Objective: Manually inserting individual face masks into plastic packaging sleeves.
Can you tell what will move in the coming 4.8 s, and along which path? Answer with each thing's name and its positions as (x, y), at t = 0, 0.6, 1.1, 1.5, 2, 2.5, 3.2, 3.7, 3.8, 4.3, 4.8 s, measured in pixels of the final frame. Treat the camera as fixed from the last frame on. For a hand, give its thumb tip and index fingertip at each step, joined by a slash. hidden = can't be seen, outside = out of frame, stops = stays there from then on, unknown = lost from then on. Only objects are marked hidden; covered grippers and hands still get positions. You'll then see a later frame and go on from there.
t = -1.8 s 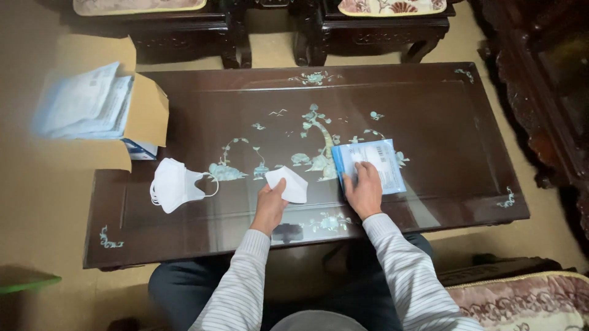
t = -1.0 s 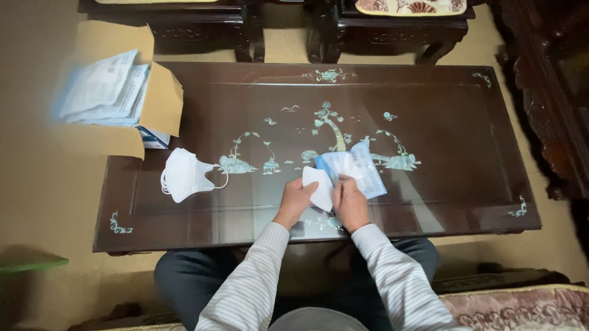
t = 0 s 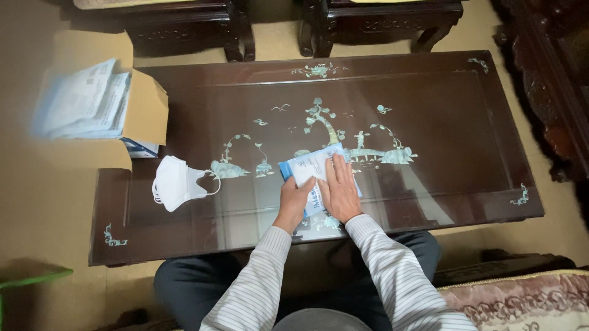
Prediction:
blue and white plastic sleeve: (319, 179) (320, 179) (318, 181) (373, 166) (390, 161) stops
white face mask: (178, 183) (178, 183) (178, 183) (178, 183) (178, 183) (177, 177) (286, 174) (297, 168) stops
left hand: (319, 175)/(309, 174) (315, 175)/(307, 174) (293, 178)/(285, 179) (280, 182)/(274, 177) (266, 177)/(266, 173) (183, 189)/(158, 189) (276, 173)/(269, 172) (283, 171)/(285, 174) (284, 172)/(286, 174) (295, 176)/(296, 177) (293, 179)/(293, 176)
right hand: (319, 181)/(327, 159) (318, 182)/(322, 161) (312, 183)/(320, 161) (365, 166)/(372, 151) (380, 163)/(387, 149) (380, 163)/(387, 148) (378, 161)/(388, 147) (373, 162)/(389, 146) (353, 160)/(358, 149) (302, 172)/(303, 175) (303, 177)/(303, 179)

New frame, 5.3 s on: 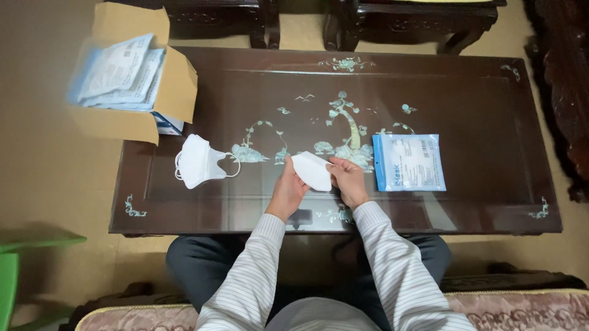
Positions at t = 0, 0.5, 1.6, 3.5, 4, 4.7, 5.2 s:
blue and white plastic sleeve: (409, 163) (410, 161) (337, 165) (356, 158) (337, 166) (408, 156) (408, 155)
left hand: (291, 154)/(306, 156) (313, 164)/(311, 164) (309, 169)/(311, 168) unknown
right hand: (326, 165)/(330, 160) (389, 157)/(395, 150) (315, 179)/(322, 175) (341, 179)/(346, 152) (331, 171)/(337, 152) (400, 157)/(409, 143) (401, 157)/(409, 145)

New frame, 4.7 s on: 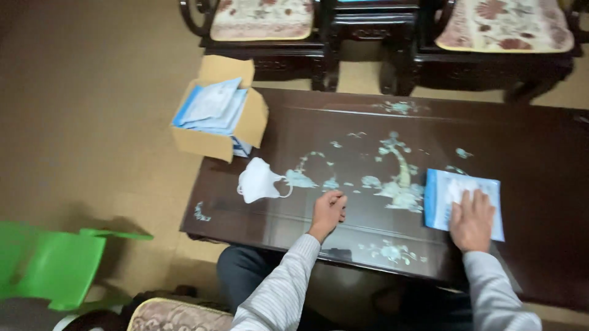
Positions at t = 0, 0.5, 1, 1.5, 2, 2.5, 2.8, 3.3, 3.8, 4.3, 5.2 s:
blue and white plastic sleeve: (464, 204) (463, 203) (463, 204) (463, 203) (463, 203) (463, 203) (463, 203) (463, 201) (453, 202) (389, 201) (376, 203)
white face mask: (260, 180) (260, 178) (260, 177) (330, 187) (363, 187) (362, 189) (360, 206) (360, 202) (361, 204) (361, 206) hidden
left hand: (343, 197)/(341, 194) (257, 188)/(243, 186) (257, 188)/(245, 185) (315, 188)/(310, 186) (359, 198)/(356, 198) (357, 201)/(358, 199) (343, 190)/(352, 189) (362, 196)/(357, 194) (360, 196)/(357, 196) (360, 201)/(357, 201) (380, 198)/(370, 196)
right hand: (454, 204)/(465, 191) (455, 204)/(465, 193) (454, 205)/(466, 192) (421, 196)/(422, 189) (366, 196)/(368, 201) (369, 198)/(368, 199) (370, 201)/(372, 196) (432, 192)/(444, 184) (432, 205)/(436, 203) (375, 209)/(377, 208) (376, 207)/(385, 187)

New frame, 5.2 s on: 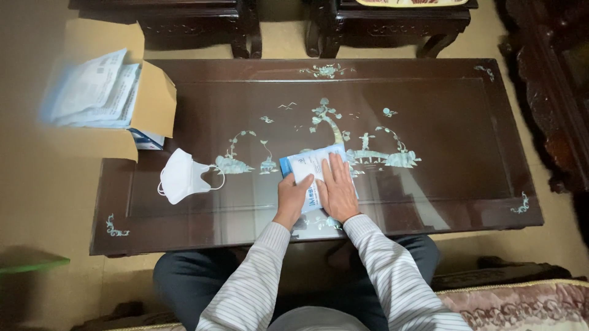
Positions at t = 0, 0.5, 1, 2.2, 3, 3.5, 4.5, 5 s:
blue and white plastic sleeve: (317, 178) (317, 178) (318, 179) (386, 163) stops
white face mask: (183, 176) (183, 176) (183, 176) (184, 171) (279, 171) (299, 165) (298, 178) (300, 179)
left hand: (319, 174)/(310, 171) (316, 172)/(307, 171) (305, 176)/(298, 181) (186, 185)/(164, 182) (262, 174)/(259, 176) (299, 171)/(296, 173) stops
right hand: (318, 181)/(323, 159) (316, 182)/(320, 161) (312, 182)/(317, 161) (383, 165)/(387, 150) (347, 162)/(340, 161) (307, 173)/(306, 175) (315, 171)/(320, 166) (355, 165)/(372, 155)

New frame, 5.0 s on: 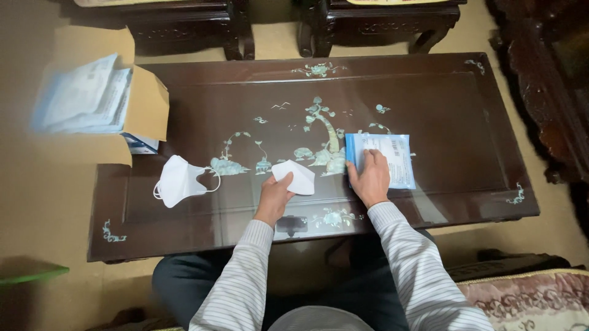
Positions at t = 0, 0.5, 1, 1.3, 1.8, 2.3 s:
blue and white plastic sleeve: (380, 161) (351, 164) (317, 175) stops
white face mask: (294, 177) (310, 185) (289, 182) (288, 176) hidden hidden
left hand: (294, 172)/(288, 171) (307, 178)/(304, 177) (288, 176)/(289, 178) (303, 165)/(299, 168) (318, 171)/(310, 171) (313, 169)/(307, 170)
right hand: (349, 162)/(366, 151) (340, 173)/(343, 173) (304, 183)/(310, 177) (319, 178)/(324, 158) stops

